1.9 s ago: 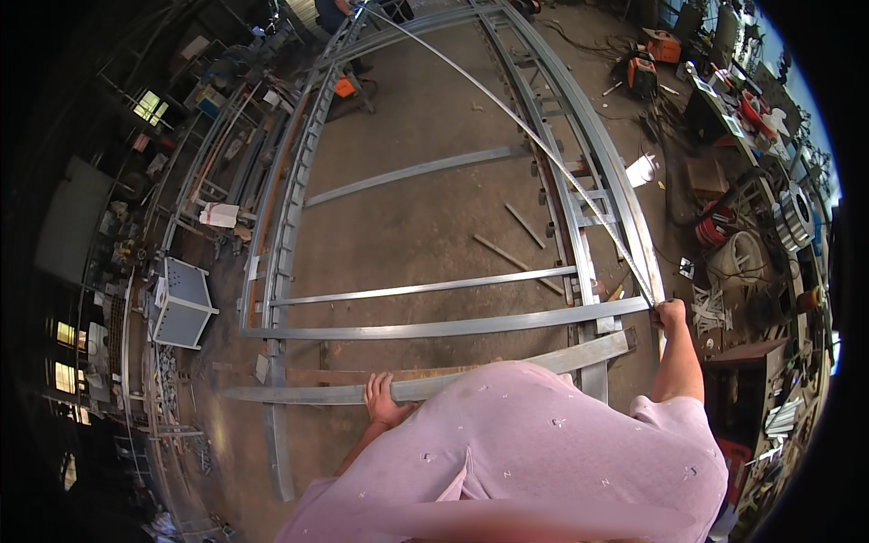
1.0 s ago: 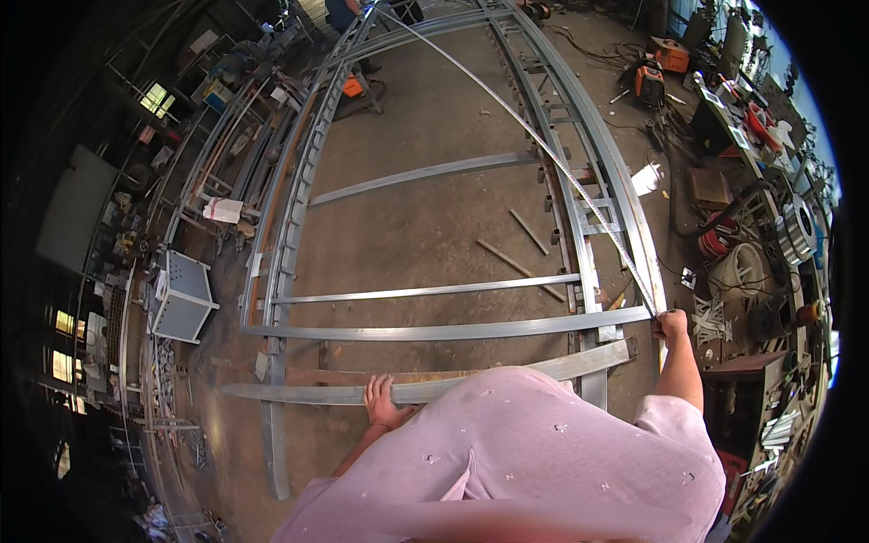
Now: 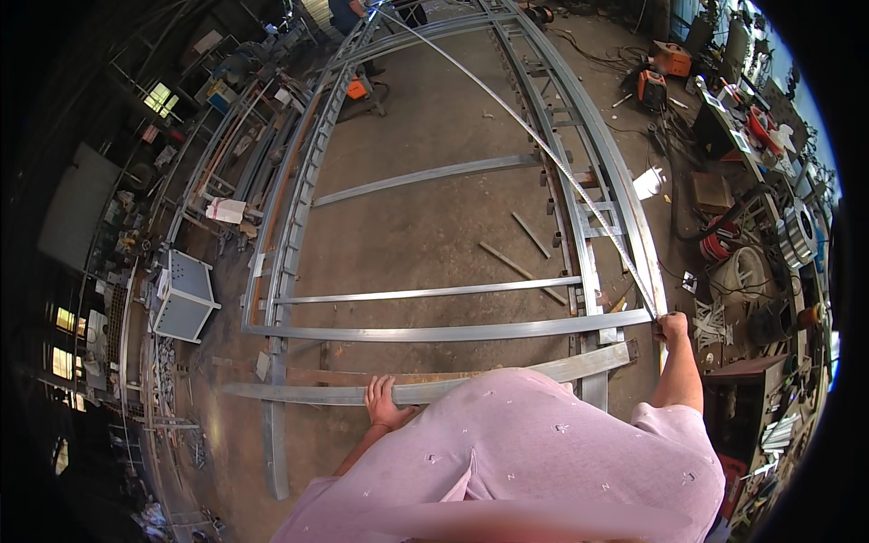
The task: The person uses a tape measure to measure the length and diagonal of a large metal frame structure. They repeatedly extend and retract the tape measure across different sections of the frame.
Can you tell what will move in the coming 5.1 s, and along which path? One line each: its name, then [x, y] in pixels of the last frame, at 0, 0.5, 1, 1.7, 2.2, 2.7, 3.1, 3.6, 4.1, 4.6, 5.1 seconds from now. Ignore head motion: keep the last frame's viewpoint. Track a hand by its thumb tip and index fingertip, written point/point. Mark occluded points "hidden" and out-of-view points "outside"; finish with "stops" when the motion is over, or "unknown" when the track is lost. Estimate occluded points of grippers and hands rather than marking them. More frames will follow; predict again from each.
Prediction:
tape measure: [660, 324] [660, 324] [660, 324] [660, 324] [660, 324] [660, 324] [659, 324] [664, 323] [541, 358] [372, 377] [343, 369]
right hand: [658, 316]/[659, 320] [657, 315]/[659, 319] [658, 315]/[659, 319] [658, 316]/[659, 320] [658, 316]/[659, 319] [658, 316]/[658, 319] [658, 316]/[659, 319] [659, 318]/[659, 318] [534, 350]/[533, 353] [370, 375]/[375, 376] [343, 369]/[348, 372]

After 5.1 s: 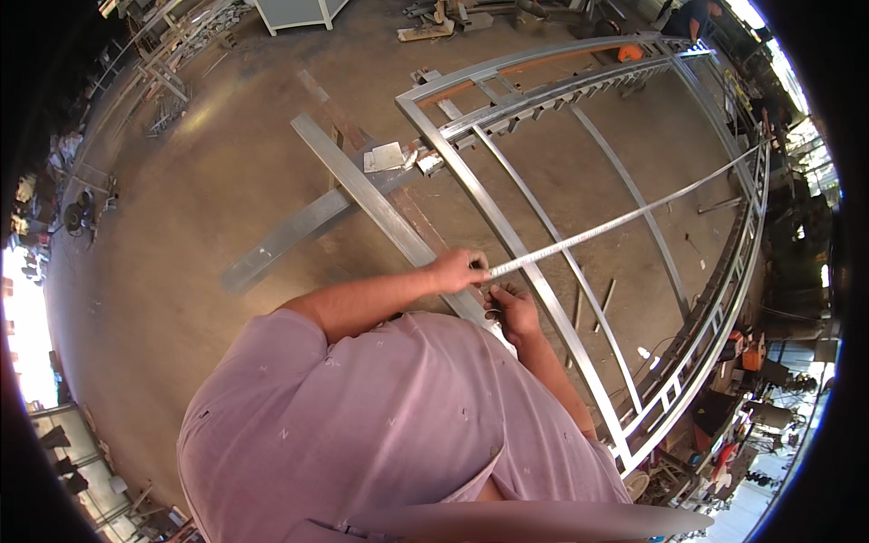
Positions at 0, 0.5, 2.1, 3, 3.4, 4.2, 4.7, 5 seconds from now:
tape measure: [489, 282] [404, 127] [395, 115] stops
left hand: [485, 274]/[481, 272] [411, 124]/[412, 126] [401, 114]/[399, 116] stops
right hand: [494, 287]/[490, 290] [530, 332]/[525, 333] [450, 376]/[449, 380] unknown

